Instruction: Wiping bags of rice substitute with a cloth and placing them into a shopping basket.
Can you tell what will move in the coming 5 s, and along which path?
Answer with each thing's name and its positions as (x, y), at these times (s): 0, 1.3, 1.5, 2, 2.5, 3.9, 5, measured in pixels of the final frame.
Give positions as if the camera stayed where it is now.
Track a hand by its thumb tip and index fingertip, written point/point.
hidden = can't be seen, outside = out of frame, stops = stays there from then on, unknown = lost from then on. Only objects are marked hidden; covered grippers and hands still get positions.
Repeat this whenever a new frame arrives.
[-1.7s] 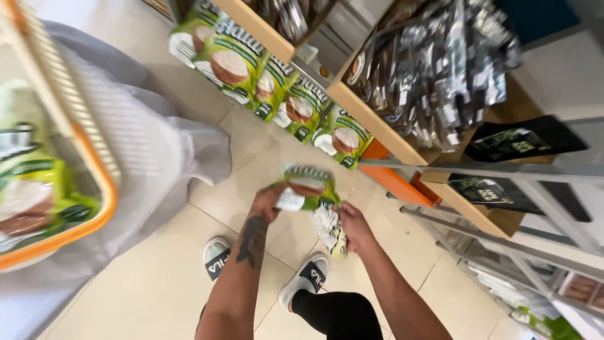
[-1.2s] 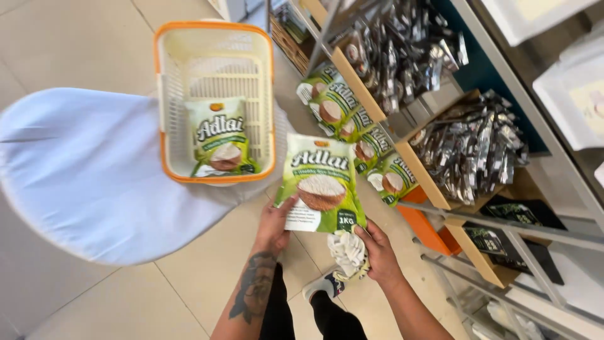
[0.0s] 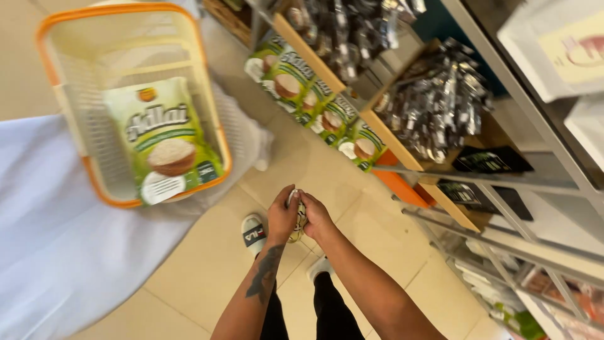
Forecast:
white and yellow patterned cloth: (298, 217) (359, 186) (359, 194) (364, 225) (345, 252) (258, 207) (339, 171)
green Adlai bag: (362, 145) (362, 145) (362, 145) (366, 181) (319, 209) (179, 153) (179, 153)
left hand: (296, 192)/(292, 182) (352, 172)/(351, 170) (351, 173)/(346, 172) (341, 192)/(340, 188) (303, 213)/(300, 209) (226, 180)/(184, 172) (332, 158)/(329, 157)
right hand: (303, 190)/(295, 189) (370, 178)/(365, 176) (368, 183)/(365, 182) (367, 208)/(366, 210) (349, 228)/(345, 229) (258, 182)/(252, 182) (346, 160)/(340, 159)

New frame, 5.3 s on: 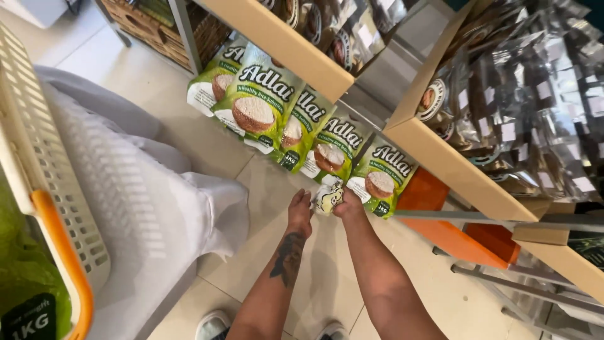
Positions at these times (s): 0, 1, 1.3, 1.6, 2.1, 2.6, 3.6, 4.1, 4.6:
white and yellow patterned cloth: (328, 196) (351, 236) (368, 282) outside hidden hidden (369, 262) (375, 215) (393, 198)
green Adlai bag: (332, 151) (334, 183) (347, 214) (331, 308) hidden outside outside stops
green Adlai bag: (381, 178) (381, 178) (381, 178) (381, 178) (381, 178) (381, 178) (381, 178) (386, 168) (398, 150)
left hand: (307, 191)/(305, 188) (307, 198)/(307, 198) (307, 240)/(314, 230) (308, 310)/(325, 304) unknown
right hand: (339, 176)/(334, 175) (360, 207)/(357, 204) (374, 243)/(369, 232) outside unknown

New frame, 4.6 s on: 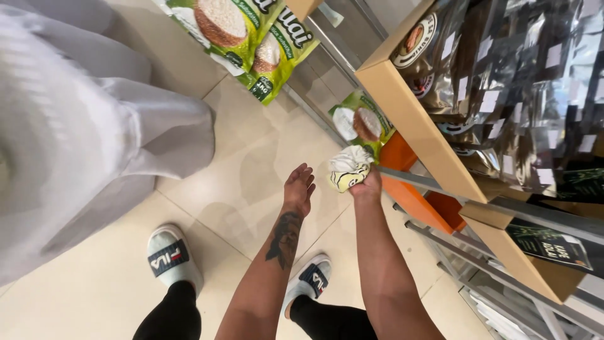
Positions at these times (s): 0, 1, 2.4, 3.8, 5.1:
left hand: (308, 171)/(306, 165) outside unknown

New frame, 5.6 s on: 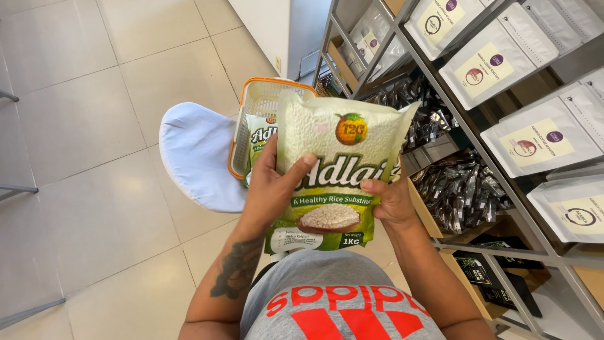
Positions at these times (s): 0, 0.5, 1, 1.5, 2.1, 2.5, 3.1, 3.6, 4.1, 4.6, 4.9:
white and yellow patterned cloth: (394, 170) (420, 151) (438, 153) (425, 149) (434, 149) (430, 153) (313, 159) (316, 105) (360, 163) (393, 166) (387, 136)
green Adlai bag: (335, 175) (357, 147) (366, 149) (359, 150) (371, 143) (364, 149) (292, 155) (300, 177) (298, 173) (326, 179) (322, 165)
left hand: (311, 159)/(300, 130) (316, 194)/(315, 158) (325, 200)/(323, 159) (324, 191)/(321, 162) (325, 198)/(323, 170) (320, 184)/(292, 136) (313, 149)/(307, 133) (280, 153)/(284, 145) (278, 148)/(290, 145) (261, 130)/(306, 141) (291, 143)/(298, 127)
right hand: (362, 183)/(363, 140) (384, 159)/(394, 120) (399, 160)/(408, 115) (390, 158)/(399, 117) (399, 153)/(410, 120) (387, 158)/(407, 126) (305, 196)/(305, 178) (313, 139)/(304, 114) (357, 167)/(359, 142) (389, 165)/(379, 149) (387, 146)/(376, 127)

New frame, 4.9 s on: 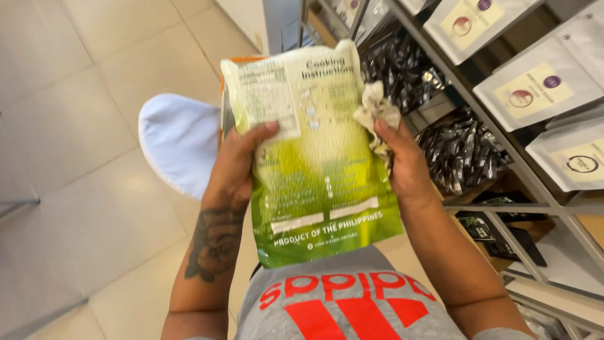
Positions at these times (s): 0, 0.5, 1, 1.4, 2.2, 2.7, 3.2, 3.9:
white and yellow patterned cloth: (377, 113) (368, 108) (374, 103) (377, 106) (348, 171) (361, 173) (363, 169) (368, 165)
green Adlai bag: (311, 151) (304, 150) (306, 144) (306, 140) (292, 137) stops
left hand: (275, 131)/(282, 113) (260, 121)/(268, 100) (265, 119)/(276, 100) (270, 126)/(279, 103) (276, 132)/(274, 107) (278, 137)/(276, 109) (271, 133)/(271, 109) (274, 145)/(273, 121)
right hand: (378, 124)/(365, 104) (368, 125)/(362, 96) (375, 121)/(369, 94) (374, 124)/(370, 94) (347, 205)/(335, 180) (366, 204)/(347, 192) (366, 196)/(358, 172) (364, 187)/(369, 156)

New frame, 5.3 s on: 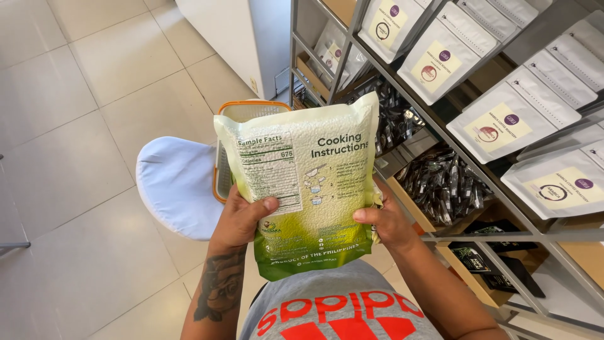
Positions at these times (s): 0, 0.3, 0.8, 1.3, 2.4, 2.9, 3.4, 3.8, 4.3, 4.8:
white and yellow patterned cloth: (377, 198) (375, 197) (372, 197) (378, 194) (382, 189) (364, 195) (290, 103) (251, 157) hidden hidden
green Adlai bag: (304, 187) (302, 187) (298, 187) (306, 185) (321, 172) (313, 165) (279, 198) (272, 209) (277, 203) (289, 217)
left hand: (275, 201)/(276, 170) (274, 201)/(275, 170) (269, 199)/(268, 169) (279, 196)/(279, 170) (327, 186)/(303, 148) (327, 179)/(282, 136) (278, 159)/(253, 132) (244, 160)/(243, 145) (227, 163)/(251, 158) (273, 197)/(272, 191)
right hand: (359, 214)/(343, 176) (355, 212)/(342, 179) (350, 213)/(341, 175) (344, 213)/(344, 172) (346, 195)/(352, 165) (328, 205)/(343, 166) (283, 135)/(277, 105) (246, 185)/(230, 170) (310, 204)/(296, 189) (305, 214)/(303, 203)

